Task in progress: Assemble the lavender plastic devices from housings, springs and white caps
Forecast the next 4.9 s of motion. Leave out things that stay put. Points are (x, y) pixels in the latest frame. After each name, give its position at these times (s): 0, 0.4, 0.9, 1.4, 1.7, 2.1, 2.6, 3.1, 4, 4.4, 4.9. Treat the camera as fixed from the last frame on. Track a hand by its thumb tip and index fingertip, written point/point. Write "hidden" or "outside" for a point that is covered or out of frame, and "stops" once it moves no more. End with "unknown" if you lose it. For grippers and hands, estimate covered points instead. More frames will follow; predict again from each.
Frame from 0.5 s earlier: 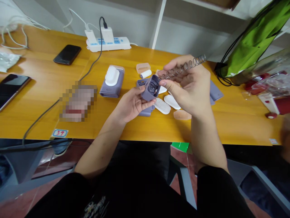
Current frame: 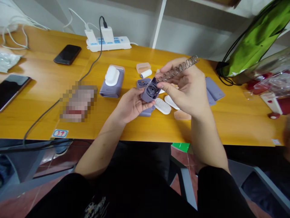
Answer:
long metal coil spring: (178, 70) (179, 75) (175, 82) (179, 85) (179, 85) (179, 81) (177, 87) (177, 96) (173, 105) (172, 105) (174, 103)
left hand: (144, 88)/(151, 87) (144, 86)/(152, 88) (143, 87)/(151, 88) (153, 92)/(153, 92) (157, 95)/(154, 96) (156, 93)/(156, 92) (154, 97)/(156, 91) (154, 97)/(156, 91) (151, 98)/(155, 91) (154, 102)/(153, 93) (156, 102)/(157, 88)
right hand: (154, 86)/(159, 72) (155, 90)/(157, 76) (157, 91)/(152, 82) (153, 95)/(156, 88) (154, 96)/(156, 88) (156, 94)/(156, 87) (155, 95)/(153, 91) (156, 99)/(153, 96) (155, 102)/(151, 99) (155, 101)/(151, 99) (155, 99)/(153, 94)

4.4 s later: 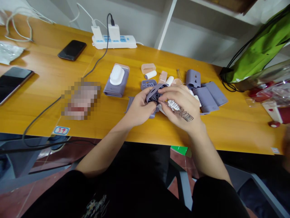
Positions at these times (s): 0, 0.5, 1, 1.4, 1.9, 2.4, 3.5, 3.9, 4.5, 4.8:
short lavender end housing: (154, 94) (157, 92) (158, 92) (157, 91) (142, 84) (151, 87) (198, 103) (194, 105) (173, 110) (166, 111)
long metal coil spring: (179, 110) (180, 107) (179, 107) (178, 98) (166, 66) (171, 55) (181, 103) (171, 105) (163, 109) (160, 110)
long ribbed lavender housing: (130, 105) (130, 105) (130, 105) (130, 105) (130, 105) (130, 105) (140, 105) (141, 106) (145, 110) (145, 111)
left hand: (159, 104)/(159, 95) (161, 105)/(162, 91) (164, 106)/(164, 93) (157, 87)/(155, 87) (143, 78)/(142, 78) (146, 80)/(155, 79) (136, 115)/(142, 95) (140, 117)/(143, 96) (146, 122)/(150, 100) (147, 124)/(152, 102)
right hand: (161, 104)/(157, 102) (161, 101)/(159, 97) (161, 98)/(164, 94) (157, 97)/(161, 84) (171, 95)/(179, 63) (149, 103)/(151, 74) (188, 115)/(197, 91) (185, 117)/(192, 92) (167, 124)/(168, 98) (161, 126)/(162, 100)

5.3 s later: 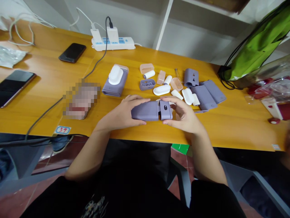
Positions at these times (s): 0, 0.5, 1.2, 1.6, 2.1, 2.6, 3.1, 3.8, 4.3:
short lavender end housing: (166, 110) (167, 111) (163, 112) (167, 113) (166, 113) (169, 111) (200, 100) (165, 98) (162, 100)
long metal coil spring: hidden hidden hidden hidden hidden (160, 108) (181, 96) (164, 114) (170, 118)
long ribbed lavender housing: (145, 111) (146, 112) (145, 113) (145, 113) (145, 113) (142, 113) (134, 111) stops
left hand: (148, 124)/(152, 100) (147, 124)/(151, 101) (145, 124)/(150, 101) (146, 126)/(150, 102) (147, 125)/(151, 102) (143, 124)/(148, 103) (132, 119)/(138, 101) (162, 99)/(156, 92) (157, 101)/(161, 95)
right hand: (161, 125)/(162, 99) (162, 125)/(163, 101) (158, 127)/(158, 103) (162, 127)/(162, 104) (162, 127)/(162, 103) (165, 125)/(167, 100) (202, 109)/(200, 89) (175, 99)/(164, 87) (164, 102)/(160, 93)

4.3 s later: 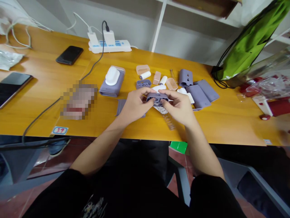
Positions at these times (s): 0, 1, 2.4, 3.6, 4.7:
long metal coil spring: (166, 116) (164, 116) (169, 112) (164, 116) (158, 96)
left hand: (152, 100)/(156, 94) (150, 100)/(155, 97) (150, 101)/(154, 97) (150, 101)/(155, 94) (156, 104)/(151, 94)
right hand: (159, 100)/(156, 92) (160, 102)/(153, 93) (155, 101)/(151, 93) (157, 100)/(153, 90) (159, 108)/(161, 90)

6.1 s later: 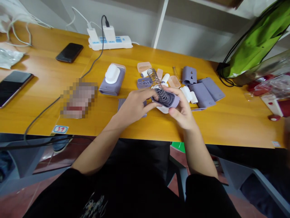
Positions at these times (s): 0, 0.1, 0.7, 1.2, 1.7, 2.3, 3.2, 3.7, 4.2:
short lavender end housing: (168, 99) (168, 100) (182, 106) (170, 104) (161, 108) (161, 108) (159, 110) (166, 103) (162, 103)
long metal coil spring: (156, 84) (149, 98) (162, 107) (158, 104) (154, 107) hidden hidden (155, 105) hidden
long ribbed lavender housing: (131, 108) (131, 108) (133, 104) (138, 106) (140, 107) (142, 109) (140, 111) (139, 109) (142, 110)
left hand: (158, 103)/(157, 102) (159, 106)/(159, 103) (134, 115)/(137, 94) (139, 118)/(142, 95) (143, 119)/(147, 95) (145, 121)/(148, 97) (147, 123)/(150, 102) (147, 112)/(148, 105) (149, 114)/(152, 105)
right hand: (165, 113)/(162, 91) (170, 110)/(159, 90) (174, 118)/(180, 95) (162, 117)/(165, 94) (156, 123)/(157, 97) (155, 123)/(155, 98) (154, 123)/(150, 100) (170, 110)/(158, 98) (166, 108)/(155, 100)

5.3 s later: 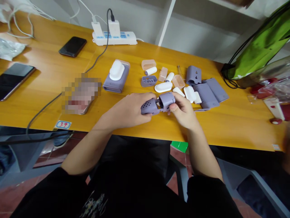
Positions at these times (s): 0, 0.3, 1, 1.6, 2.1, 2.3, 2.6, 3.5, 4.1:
short lavender end housing: (167, 101) (168, 101) (165, 103) (162, 104) (157, 106) (158, 109) (157, 111) (155, 113) (169, 112)
long metal coil spring: (159, 105) (160, 105) hidden hidden hidden hidden hidden hidden (122, 93)
long ribbed lavender housing: (149, 107) (151, 108) (151, 106) (151, 107) (143, 110) (144, 110) (145, 112) (145, 114) (150, 99)
left hand: (149, 115)/(157, 104) (151, 115)/(157, 107) (152, 115)/(157, 107) (152, 115)/(158, 95) (148, 114)/(158, 93) (146, 116)/(159, 97) (142, 117)/(159, 102) (143, 118)/(156, 106) (137, 110)/(126, 78)
right hand: (168, 108)/(162, 99) (171, 105)/(161, 100) (167, 107)/(160, 101) (161, 109)/(156, 101) (156, 115)/(157, 106) (157, 118)/(161, 112) (156, 119)/(158, 111) (150, 123)/(147, 110) (158, 118)/(163, 111)

